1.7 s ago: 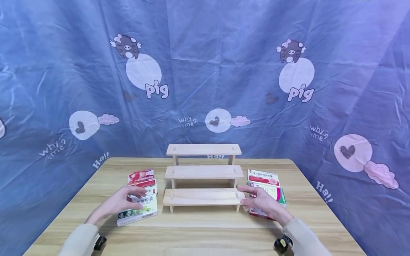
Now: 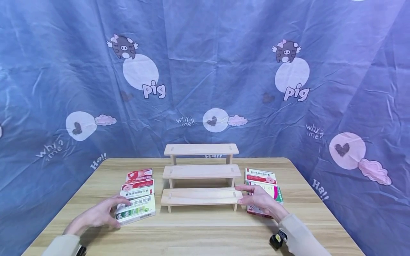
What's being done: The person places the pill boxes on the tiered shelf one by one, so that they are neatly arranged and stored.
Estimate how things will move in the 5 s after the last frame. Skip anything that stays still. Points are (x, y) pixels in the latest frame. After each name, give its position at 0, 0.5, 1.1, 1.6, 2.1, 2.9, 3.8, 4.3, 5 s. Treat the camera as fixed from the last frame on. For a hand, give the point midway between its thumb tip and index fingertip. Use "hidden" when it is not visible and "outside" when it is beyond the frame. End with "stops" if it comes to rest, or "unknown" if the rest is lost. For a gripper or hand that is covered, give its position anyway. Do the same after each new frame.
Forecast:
white and green pill box: (136, 209) (135, 211) (139, 196) (140, 174) (148, 160) (169, 151) (192, 143) (202, 144) (212, 145)
left hand: (127, 219) (125, 218) (129, 201) (129, 181) (140, 170) (160, 160) (183, 152) (193, 150) (203, 149)

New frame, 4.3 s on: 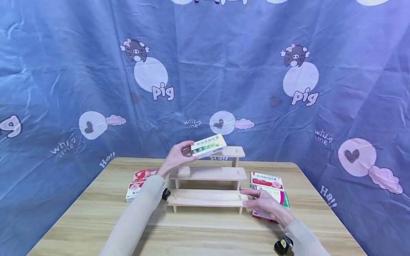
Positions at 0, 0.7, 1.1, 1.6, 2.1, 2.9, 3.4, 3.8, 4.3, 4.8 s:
white and green pill box: (209, 146) (218, 147) (221, 147) stops
left hand: (199, 152) (210, 151) (213, 148) (214, 148) (214, 147) (203, 149) (192, 157) (179, 162) (161, 171) (149, 183)

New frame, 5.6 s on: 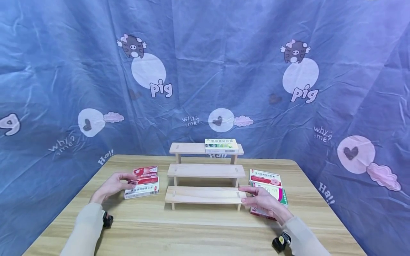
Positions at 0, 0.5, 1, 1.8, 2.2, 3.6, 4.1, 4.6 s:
white and red pill box: (142, 187) (140, 186) (140, 188) (140, 191) (141, 180) (159, 149) (168, 146) (178, 145)
left hand: (138, 185) (137, 188) (136, 192) (135, 195) (133, 186) (148, 155) (159, 152) (169, 150)

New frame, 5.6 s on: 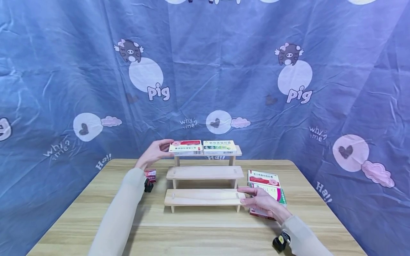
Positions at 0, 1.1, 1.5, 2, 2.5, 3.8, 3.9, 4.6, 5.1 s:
left hand: (176, 149) (178, 146) (178, 146) (173, 142) (163, 151) (140, 179) stops

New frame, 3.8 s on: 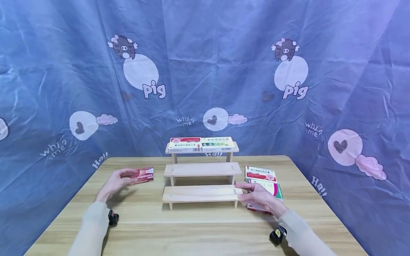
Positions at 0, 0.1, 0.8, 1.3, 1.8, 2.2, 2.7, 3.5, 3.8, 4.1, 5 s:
small red pill box: (141, 176) (141, 176) (141, 176) (141, 176) (142, 179) (142, 180) (144, 170) (151, 167) (156, 169) (164, 167) (179, 168)
left hand: (138, 178) (137, 178) (135, 177) (137, 179) (137, 184) (136, 185) (136, 176) (142, 172) (147, 173) (154, 171) (171, 171)

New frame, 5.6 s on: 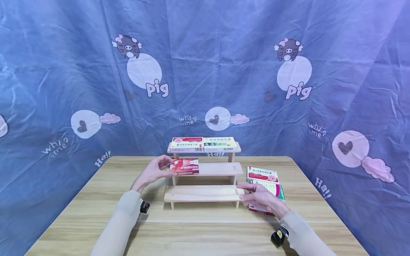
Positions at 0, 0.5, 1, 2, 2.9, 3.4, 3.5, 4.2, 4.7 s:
left hand: (176, 170) (177, 169) (174, 164) (166, 179) (171, 194) stops
right hand: (243, 193) (243, 194) (243, 194) (257, 192) (280, 205) (279, 210) (278, 211) (278, 214) (279, 215)

